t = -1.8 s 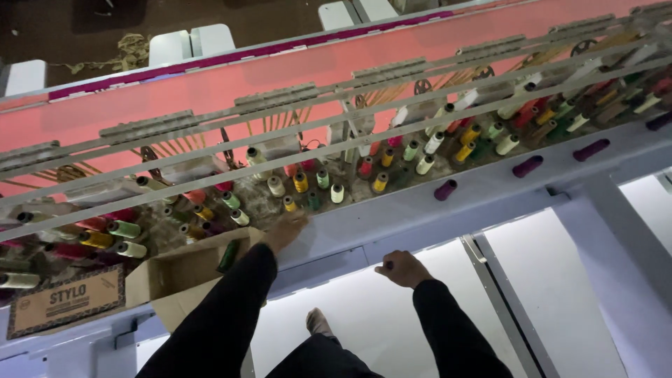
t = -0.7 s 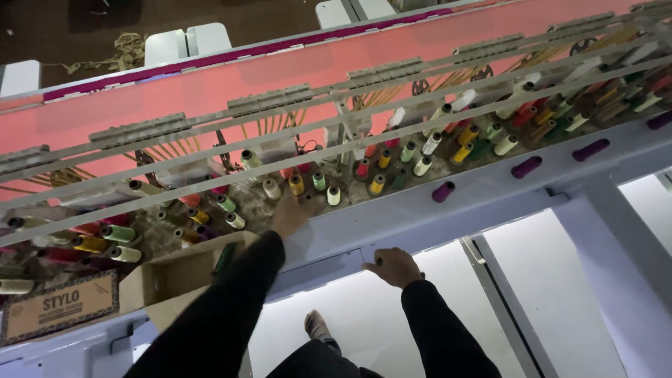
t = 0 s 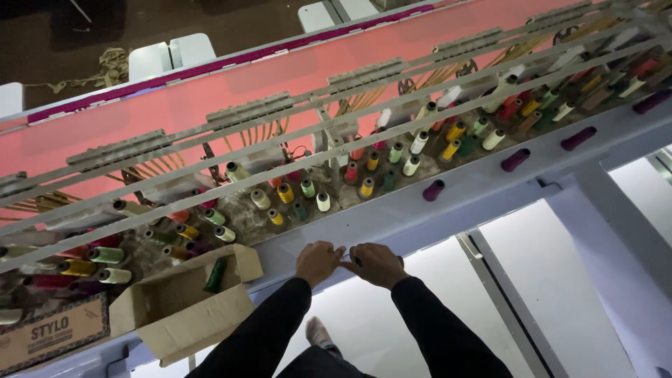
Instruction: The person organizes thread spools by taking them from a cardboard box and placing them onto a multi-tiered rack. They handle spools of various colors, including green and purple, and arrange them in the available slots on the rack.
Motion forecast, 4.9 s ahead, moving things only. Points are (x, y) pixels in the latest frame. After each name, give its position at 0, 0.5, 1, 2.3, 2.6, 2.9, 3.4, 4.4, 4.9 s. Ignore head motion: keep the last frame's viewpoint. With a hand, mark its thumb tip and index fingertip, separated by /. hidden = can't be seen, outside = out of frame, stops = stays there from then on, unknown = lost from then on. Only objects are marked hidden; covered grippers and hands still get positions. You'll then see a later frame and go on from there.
purple thread spool: (391, 261) (390, 252) (398, 239) (351, 227) stops
plain open cardboard box: (189, 301) (189, 301) (189, 301) (189, 301) (189, 301) (189, 301) (192, 290) (265, 293) (272, 260)
dark green thread spool: (215, 275) (215, 275) (215, 275) (215, 275) (215, 275) (215, 275) (210, 263) (249, 280) (263, 281)
left hand: (345, 248)/(333, 261) (335, 258)/(335, 262) (345, 268)/(348, 268) (311, 357)/(302, 343) (282, 337)/(276, 325) (211, 359)/(201, 347) (154, 324)/(154, 311) (256, 294)/(252, 283) (243, 277)/(246, 258)
right hand: (343, 267)/(357, 264) (347, 267)/(351, 266) (363, 254)/(366, 254) (350, 228)/(347, 214) (316, 262)/(310, 254) (222, 299)/(222, 292) (189, 282)/(199, 280) (238, 290)/(243, 275) (254, 290)/(258, 276)

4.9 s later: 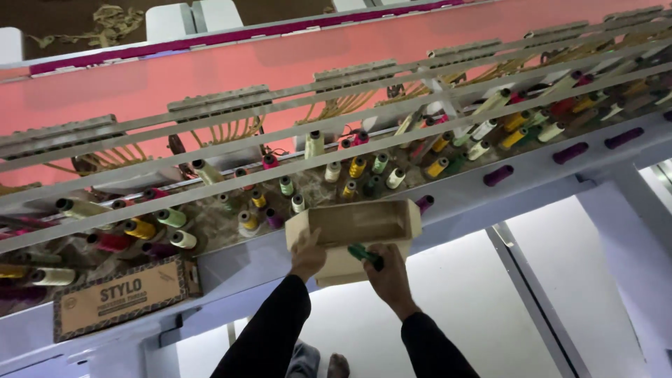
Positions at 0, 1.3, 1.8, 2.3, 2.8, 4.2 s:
plain open cardboard box: (355, 237) (374, 283) stops
dark green thread spool: (365, 255) (302, 255) (257, 272) (222, 329) (211, 366) (290, 285)
left hand: (322, 254)/(322, 235) (267, 261)/(273, 269) (277, 284)/(269, 274) (214, 352)/(229, 329) outside/(227, 361) outside
right hand: (365, 263)/(368, 249) (298, 279)/(290, 269) (296, 328)/(294, 323) (301, 301)/(299, 304) outside/(258, 329) (352, 318)/(321, 312)

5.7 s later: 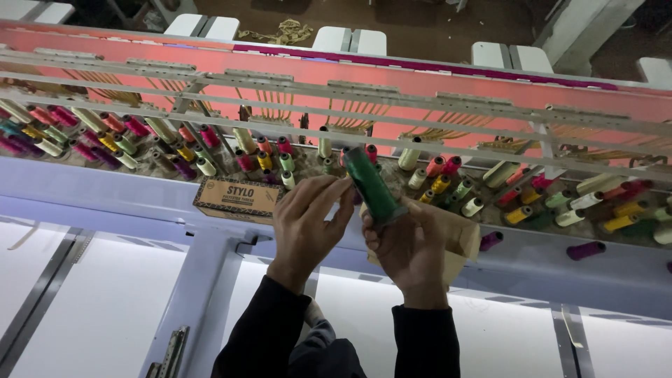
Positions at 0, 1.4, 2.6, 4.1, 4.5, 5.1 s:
dark green thread spool: (372, 186) (392, 200) (315, 200) (355, 182) stops
purple thread spool: (356, 193) (356, 193) (356, 193) (383, 204) (372, 234) (359, 252)
left hand: (350, 185)/(354, 182) (277, 193)/(277, 192) (328, 197)/(322, 207) (358, 199)/(357, 186) (349, 212)/(352, 213) (339, 198)/(344, 205)
right hand: (415, 202)/(382, 196) (417, 208)/(387, 198) (326, 223)/(333, 217) (405, 206)/(398, 203) (381, 217)/(371, 216) (358, 237)/(355, 237)

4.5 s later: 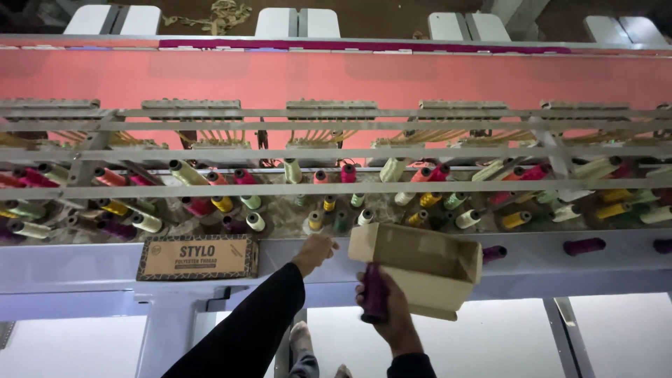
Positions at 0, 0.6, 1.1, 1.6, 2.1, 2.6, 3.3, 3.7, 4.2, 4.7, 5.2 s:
purple thread spool: (374, 293) (364, 325) (405, 303) (342, 213) (308, 245) (379, 269) (441, 319) (449, 317) (447, 300) (447, 292) (403, 323)
left hand: (334, 245)/(337, 246) (327, 255)/(335, 263) (290, 237)/(296, 244) (298, 235)/(299, 238) (307, 237)/(314, 233) (291, 221)/(294, 223) (251, 227)/(258, 230) (226, 225)/(232, 236) (196, 235)/(206, 235) (204, 249)/(208, 255) (294, 260)/(275, 244)
right hand: (380, 268)/(367, 267) (359, 304)/(354, 300) (402, 298)/(399, 281) (330, 218)/(351, 182) (327, 236)/(327, 227) (397, 249)/(388, 256) (394, 292)/(406, 302) (407, 280)/(411, 269) (425, 286)/(439, 298) (433, 283)/(439, 283) (389, 318)/(393, 320)

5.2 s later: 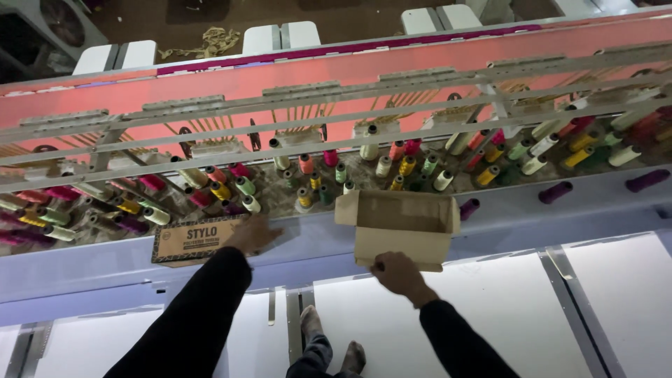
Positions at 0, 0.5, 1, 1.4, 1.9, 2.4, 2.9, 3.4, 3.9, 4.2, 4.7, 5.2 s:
purple thread spool: (384, 269) (374, 303) (377, 292) (383, 298) (368, 297) (373, 288) (326, 272) (294, 253) (294, 232) stops
STYLO printed thread box: (203, 240) (203, 240) (203, 240) (203, 240) (203, 240) (203, 240) (203, 240) (203, 240) (203, 240) (204, 240) (213, 246) (142, 259)
left hand: (285, 228)/(269, 219) (327, 178)/(321, 181) (335, 184)/(330, 180) (357, 257)/(352, 275) (339, 271)/(337, 276) (346, 272)/(343, 270) (308, 305)/(303, 279) (224, 292)/(221, 280) (158, 265)/(159, 255) (152, 265)/(153, 255) (155, 269)/(156, 263) (98, 274)/(104, 268)
right hand: (373, 268)/(377, 271) (358, 301)/(370, 309) (354, 284)/(375, 297) (360, 252)/(361, 268) (333, 273)/(359, 288) (350, 267)/(366, 275) (317, 257)/(329, 249) (295, 248)/(293, 245) (300, 239)/(297, 234) (285, 237)/(290, 232) (223, 231)/(235, 229) (153, 246)/(162, 241)

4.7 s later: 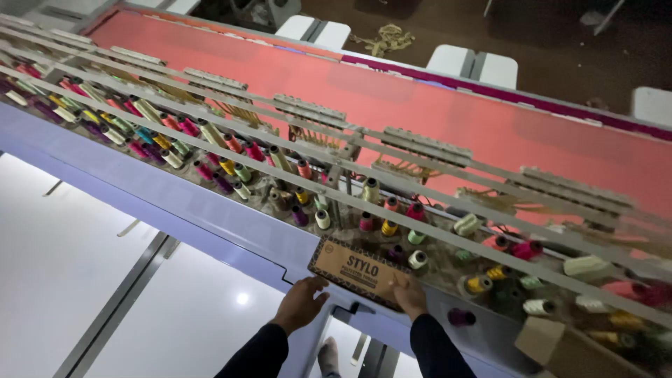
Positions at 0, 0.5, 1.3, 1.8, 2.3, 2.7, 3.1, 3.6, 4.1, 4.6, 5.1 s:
STYLO printed thread box: (360, 273) (296, 250) (264, 239) (263, 239) (264, 239) (264, 238) (265, 239) (266, 243) (267, 245) (265, 246) (262, 258)
left hand: (328, 291)/(327, 282) (276, 262)/(280, 256) (253, 260)/(252, 254) (250, 258)/(250, 250) (242, 246)/(235, 235) (236, 232)/(232, 225) (229, 229)/(223, 225) (232, 232)/(218, 226) (253, 243)/(265, 221) (246, 230)/(253, 220) (230, 223)/(234, 220)
right hand: (389, 275)/(396, 274) (325, 257)/(329, 252) (286, 245)/(301, 245) (280, 245)/(289, 249) (259, 239)/(270, 240) (265, 234)/(268, 237) (263, 240)/(267, 245) (287, 274)/(289, 257) (301, 293)/(287, 270) (296, 292)/(291, 269) (280, 288)/(291, 268)

